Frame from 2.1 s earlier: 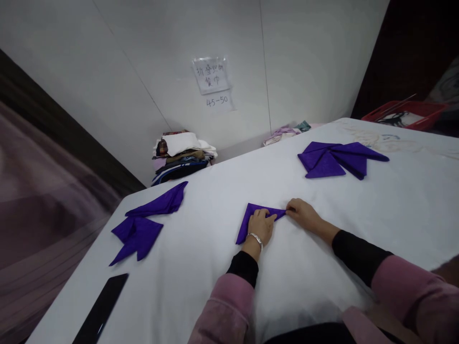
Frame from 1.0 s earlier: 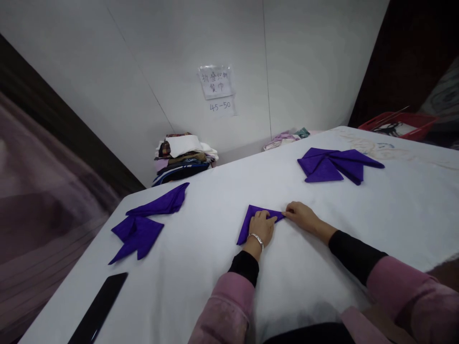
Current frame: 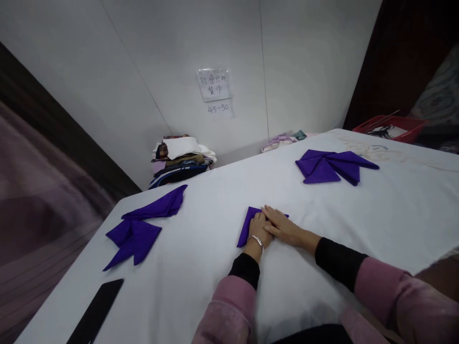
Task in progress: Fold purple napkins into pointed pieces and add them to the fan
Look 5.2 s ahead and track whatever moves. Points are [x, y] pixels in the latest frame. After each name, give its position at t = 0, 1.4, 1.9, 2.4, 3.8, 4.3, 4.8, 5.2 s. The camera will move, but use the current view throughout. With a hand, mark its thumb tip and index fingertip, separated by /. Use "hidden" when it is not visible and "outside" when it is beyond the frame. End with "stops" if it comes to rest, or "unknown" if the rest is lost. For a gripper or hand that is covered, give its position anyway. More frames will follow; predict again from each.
left hand: [273, 225]/[274, 221] [251, 240]/[254, 233] [238, 238]/[238, 245] [241, 237]/[241, 247] [235, 237]/[238, 244] [243, 232]/[242, 240] [240, 234]/[243, 240] [241, 236]/[240, 241]
right hand: [266, 228]/[262, 208] [276, 237]/[271, 215] unknown

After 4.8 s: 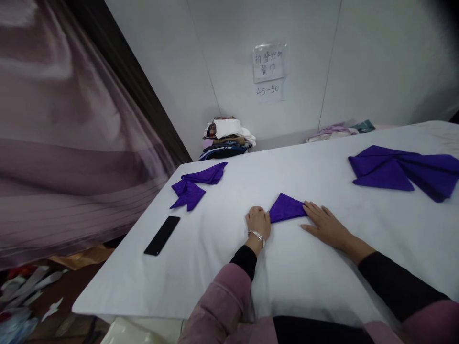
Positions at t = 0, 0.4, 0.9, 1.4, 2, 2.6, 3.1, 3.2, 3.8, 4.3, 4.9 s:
left hand: [267, 212]/[268, 218] [267, 214]/[265, 219] [266, 214]/[264, 217] [262, 211]/[264, 210] [272, 213]/[281, 210] [282, 206]/[294, 201] [287, 213]/[293, 201] stops
right hand: [303, 226]/[301, 206] [302, 226]/[301, 206] [301, 219]/[299, 206] [300, 216]/[297, 204] unknown

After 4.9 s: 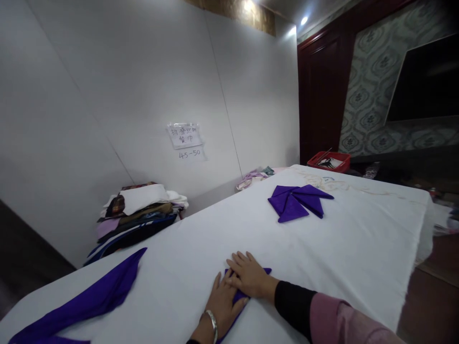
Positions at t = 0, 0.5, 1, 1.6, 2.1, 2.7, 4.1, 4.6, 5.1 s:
purple napkin folded into a triangle: [240, 289] [236, 293] [238, 295] [241, 299] [225, 274] [244, 324] [245, 324] [247, 327] [245, 330]
left hand: [247, 300]/[246, 275] [225, 304]/[217, 282] [220, 324]/[215, 310] [225, 331]/[225, 330] [206, 306]/[211, 294] outside/[221, 332] outside/[222, 332] stops
right hand: [229, 282]/[226, 262] [228, 287]/[227, 264] [231, 286]/[232, 266] [241, 283]/[236, 278] [234, 271]/[227, 270] outside [266, 286]/[254, 279] [266, 285]/[255, 282] [254, 318]/[241, 297]

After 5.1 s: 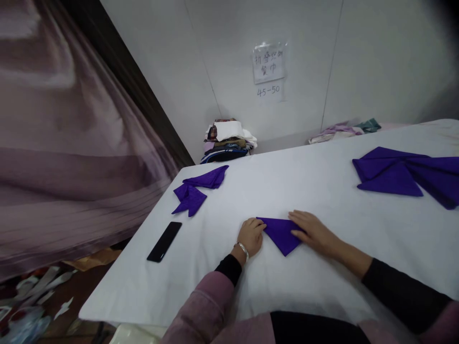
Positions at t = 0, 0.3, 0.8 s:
left hand: [259, 235]/[269, 227] [253, 224]/[257, 219] [263, 219]/[260, 216]
right hand: [295, 232]/[288, 217] [286, 245]/[279, 224] [285, 244]/[279, 223]

